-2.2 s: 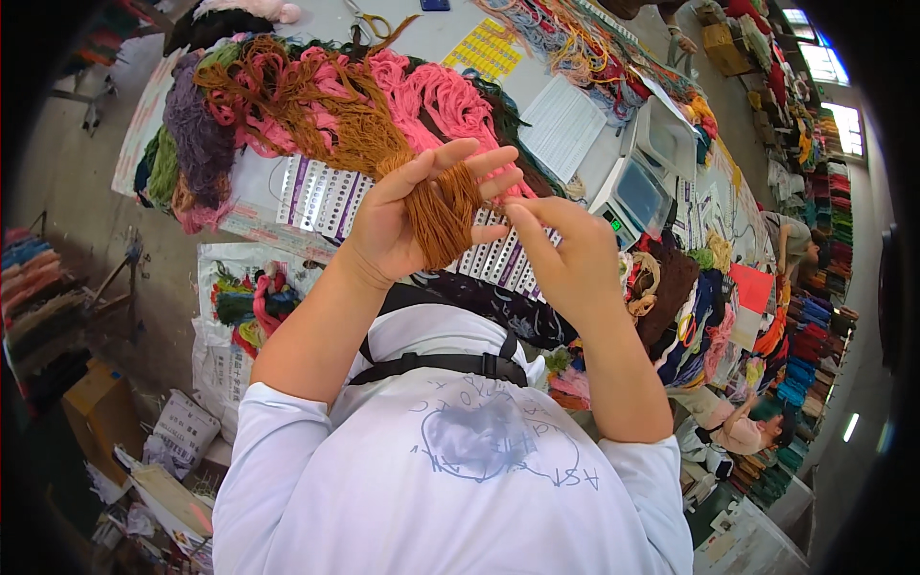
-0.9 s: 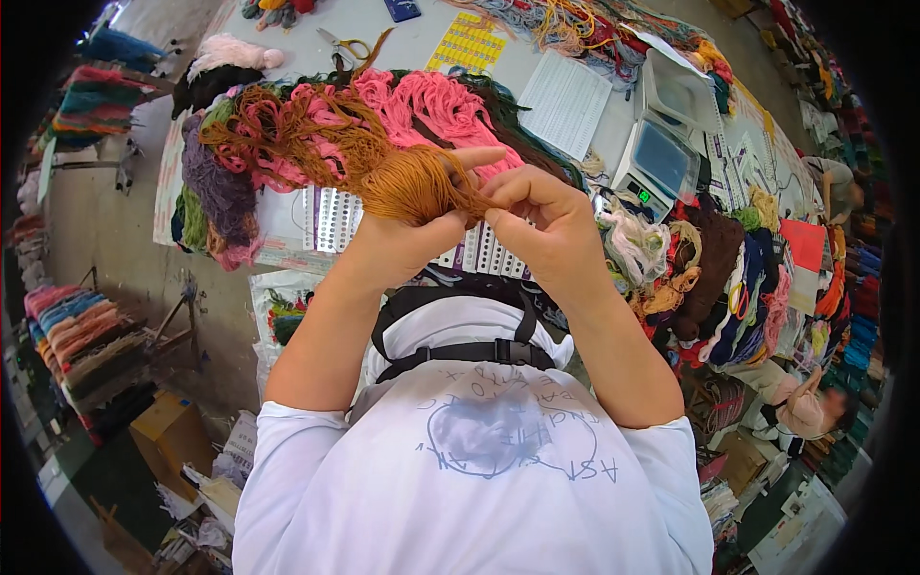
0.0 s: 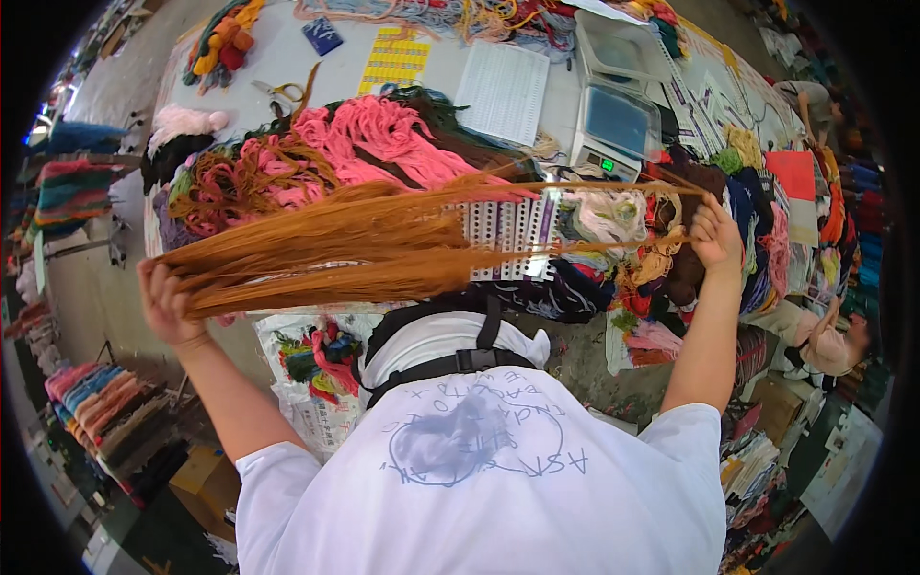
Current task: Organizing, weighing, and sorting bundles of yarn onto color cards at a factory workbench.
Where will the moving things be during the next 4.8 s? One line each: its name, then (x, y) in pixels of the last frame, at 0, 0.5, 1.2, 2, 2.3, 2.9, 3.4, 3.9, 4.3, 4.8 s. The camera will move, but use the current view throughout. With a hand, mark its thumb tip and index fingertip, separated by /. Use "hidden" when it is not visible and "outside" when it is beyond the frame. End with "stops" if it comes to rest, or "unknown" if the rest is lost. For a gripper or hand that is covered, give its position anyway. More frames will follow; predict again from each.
large golden-brown yarn bundle: (295, 256) (217, 256) (361, 207) (419, 203) (410, 211) (400, 208) (326, 252) (312, 268) (286, 280) (359, 275)
thin golden-brown yarn bunch: (618, 188) (696, 262) (664, 106) (617, 130) (617, 129) (634, 130) (356, 204) (373, 177) hidden hidden
left hand: (140, 273)/(140, 273) (112, 269)/(108, 259) (278, 193)/(300, 183) (359, 185)/(377, 186) (348, 198)/(366, 199) (359, 190)/(395, 179) (282, 211)/(329, 185) (282, 226)/(341, 198) (230, 252)/(265, 214) (322, 252)/(407, 212)
right hand: (713, 196)/(710, 197) (780, 249)/(777, 247) (745, 103)/(738, 100) (644, 172)/(632, 175) (642, 166)/(632, 169) (664, 138)/(657, 138) (377, 213)/(368, 201) (371, 182)/(383, 188) (386, 253)/(396, 229) (417, 274)/(417, 260)

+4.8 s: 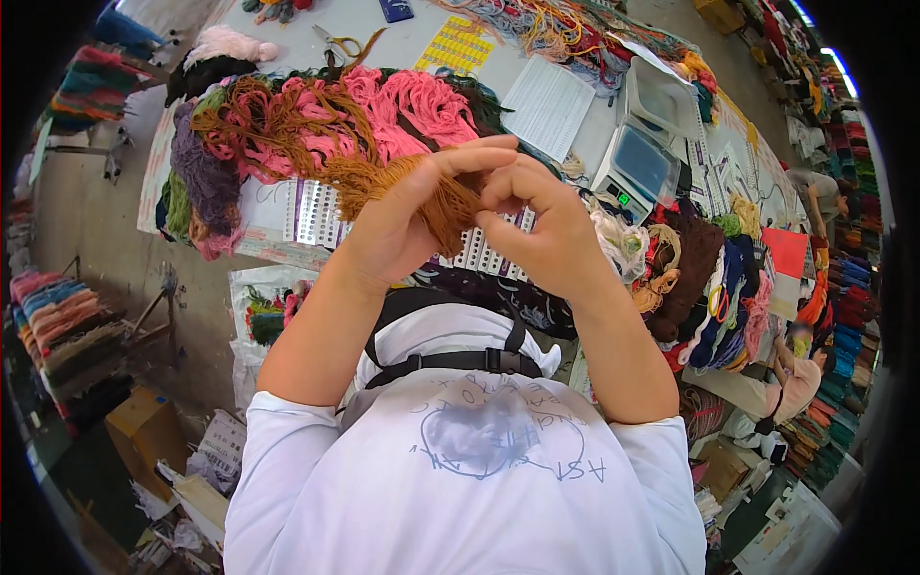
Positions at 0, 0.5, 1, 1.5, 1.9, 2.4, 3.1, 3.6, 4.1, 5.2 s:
large golden-brown yarn bundle: (434, 201) (443, 182) (396, 196) (251, 175) (311, 154) (453, 147) (458, 162) (434, 165) (532, 162) (408, 191)
thin golden-brown yarn bunch: hidden (514, 192) (619, 192) (690, 309) (722, 298) (774, 188) (636, 169) (637, 168) (673, 163) (499, 189)
left hand: (422, 158)/(504, 157) (486, 214)/(523, 162) (281, 151)/(280, 168) (138, 134)/(143, 127) (212, 100)/(217, 98) (394, 85)/(416, 87) (407, 109)/(428, 109) (381, 110)/(397, 110) (534, 140)/(548, 143) (429, 162)/(479, 156)
right hand: (487, 220)/(491, 207) (529, 212)/(523, 204) (710, 215)/(706, 212) (764, 316)/(761, 322) (787, 297)/(788, 300) (863, 203)/(861, 196) (645, 225)/(639, 224) (649, 210)/(647, 210) (648, 171)/(643, 175) (457, 217)/(459, 202)

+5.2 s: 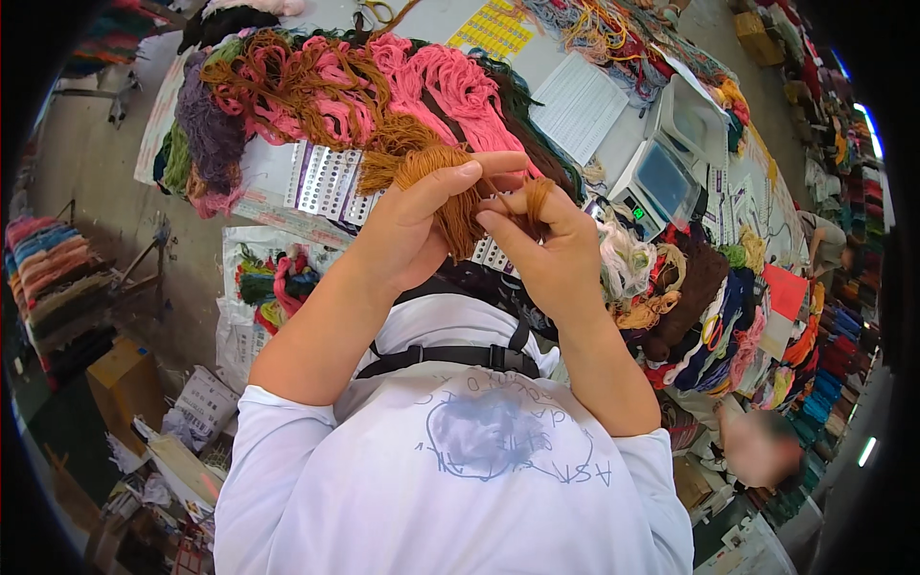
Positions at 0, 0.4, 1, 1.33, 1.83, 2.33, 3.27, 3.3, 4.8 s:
large golden-brown yarn bundle: (438, 187) (420, 176) (433, 212) (430, 205) (440, 173) (449, 170) (245, 179) (220, 173) (462, 142)
thin golden-brown yarn bunch: (536, 201) (528, 213) (528, 125) hidden hidden hidden hidden hidden hidden
thin golden-brown yarn bunch: hidden hidden hidden hidden hidden (532, 194) (668, 314) (662, 316) (654, 182)
left hand: (470, 162)/(520, 162) (450, 208)/(500, 202) (424, 147)/(474, 132) (414, 139)/(469, 116) (486, 190)/(540, 157) (483, 230)/(552, 179) (108, 153)/(105, 143) (103, 158)/(99, 148) (417, 75)/(439, 80)
right hand: (487, 224)/(491, 207) (571, 218)/(553, 218) (563, 118)/(541, 122) (530, 213)/(532, 188) (507, 231)/(511, 216) (553, 211)/(553, 211) (755, 344)/(753, 342) (759, 344)/(757, 344) (660, 240)/(649, 239)

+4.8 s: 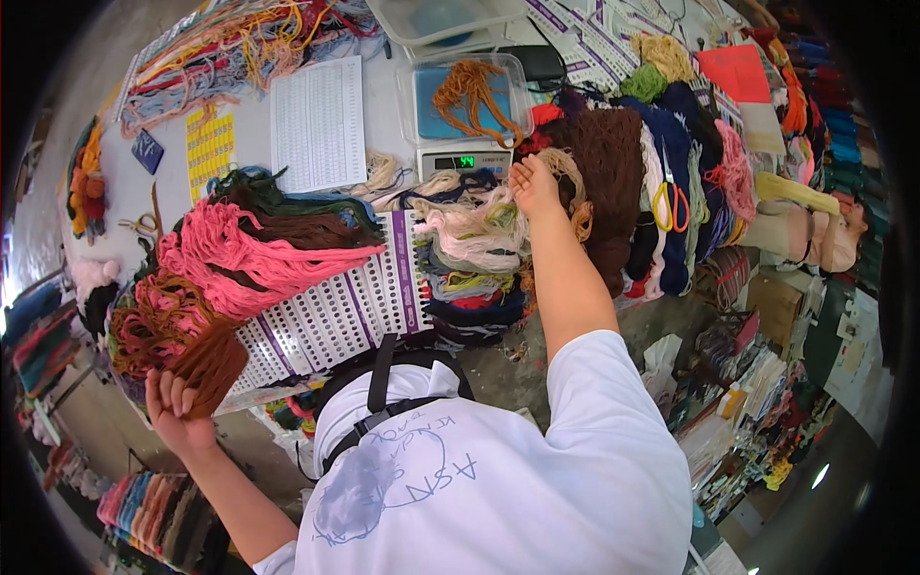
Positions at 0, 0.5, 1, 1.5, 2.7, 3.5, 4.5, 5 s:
large golden-brown yarn bundle: (208, 364) (225, 356) (227, 390) (210, 443) (204, 474) (202, 478) (212, 459) (210, 455)
thin golden-brown yarn bunch: (471, 98) (471, 98) (454, 103) (236, 430) (222, 472) (222, 475) (239, 451) (248, 444)
left hand: (148, 381)/(152, 379) (172, 369)/(175, 366) (200, 384)/(214, 369) (223, 447)/(218, 401) (222, 499)/(210, 439) (216, 502)/(207, 443) (240, 483)/(227, 421) (228, 476)/(241, 432)
right hand: (530, 153)/(521, 158) (522, 134)/(516, 141) (460, 140)/(460, 141) (270, 447)/(270, 438) (250, 491)/(253, 485) (253, 492)/(249, 485) (269, 466)/(268, 462) (290, 451)/(285, 445)

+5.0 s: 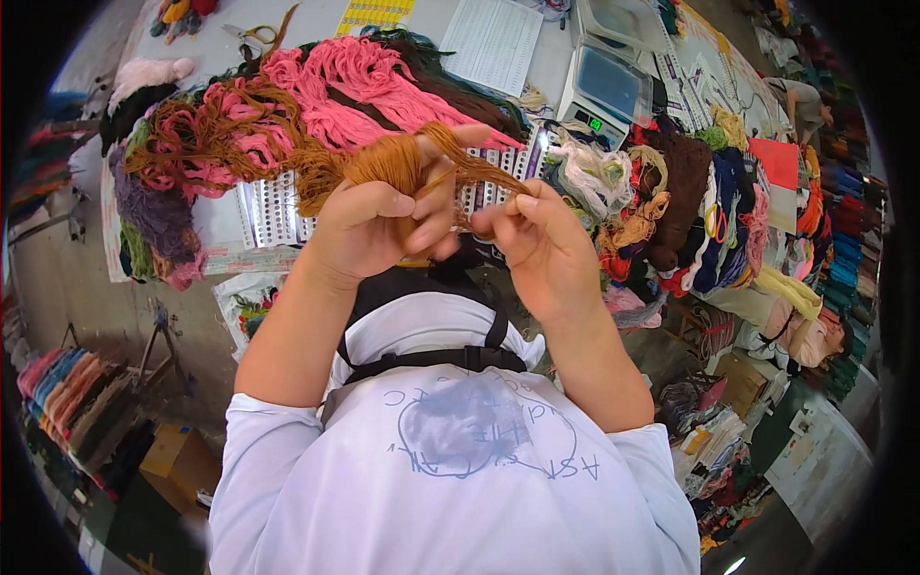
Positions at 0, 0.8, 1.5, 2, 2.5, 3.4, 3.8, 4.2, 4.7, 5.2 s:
large golden-brown yarn bundle: (381, 168) (147, 250) (286, 189) (281, 187) (281, 185) (281, 166) (274, 200) (209, 167) (247, 171) (233, 180)
thin golden-brown yarn bunch: (477, 168) (675, 303) (469, 177) (455, 174) (447, 166) (367, 159) (334, 172) (301, 148) (251, 136) (251, 136)
left hand: (407, 200)/(473, 153) (49, 275)/(49, 282) (379, 168)/(377, 173) (377, 161)/(377, 166) (298, 155)/(304, 155) (326, 160)/(318, 159) (258, 187)/(258, 194) (170, 141)/(171, 142) (193, 153)/(272, 107) (204, 168)/(257, 150)
right hand: (524, 202)/(517, 194) (776, 284)/(773, 281) (385, 161)/(391, 163) (382, 168)/(381, 163) (398, 172)/(401, 166) (387, 166)/(386, 157) (400, 153)/(401, 151) (388, 168)/(392, 160) (295, 167)/(301, 147) (392, 117)/(383, 122)

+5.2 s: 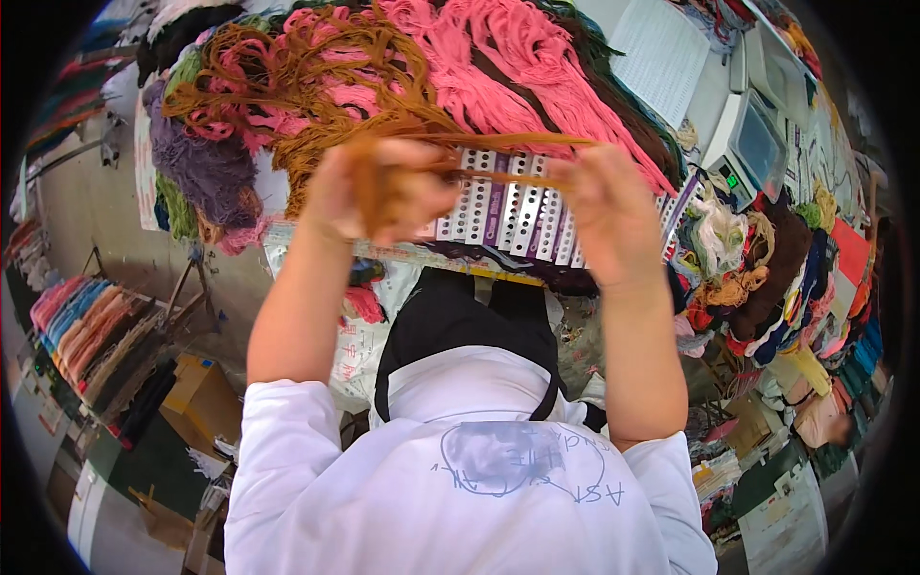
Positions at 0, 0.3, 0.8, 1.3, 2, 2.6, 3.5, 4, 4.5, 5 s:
large golden-brown yarn bundle: (362, 180) (263, 171) (406, 148) (407, 153) (437, 146) (392, 161) (391, 142) (475, 193) (417, 169) (388, 132)
thin golden-brown yarn bunch: (510, 144) (702, 264) (654, 207) (627, 200) (627, 195) (487, 156) (479, 127) (478, 117) stops
thin golden-brown yarn bunch: hidden hidden hidden hidden hidden hidden hidden hidden (561, 188) (721, 237)
left hand: (310, 150)/(409, 138) (138, 185)/(140, 157) (526, 166)/(527, 164) (531, 168)/(527, 174) (539, 173)/(541, 163) (386, 147)/(382, 147) (350, 91)/(414, 62) (383, 150)/(529, 123) (317, 121)/(446, 112) (471, 135)/(479, 133)
right hand: (615, 158)/(600, 158) (813, 330)/(809, 324) (563, 166)/(563, 165) (546, 181)/(545, 171) (562, 183)/(567, 174) (567, 167)/(567, 164) (544, 178)/(546, 166) (541, 207)/(555, 199) (661, 217)/(653, 211) (685, 235)/(679, 222)

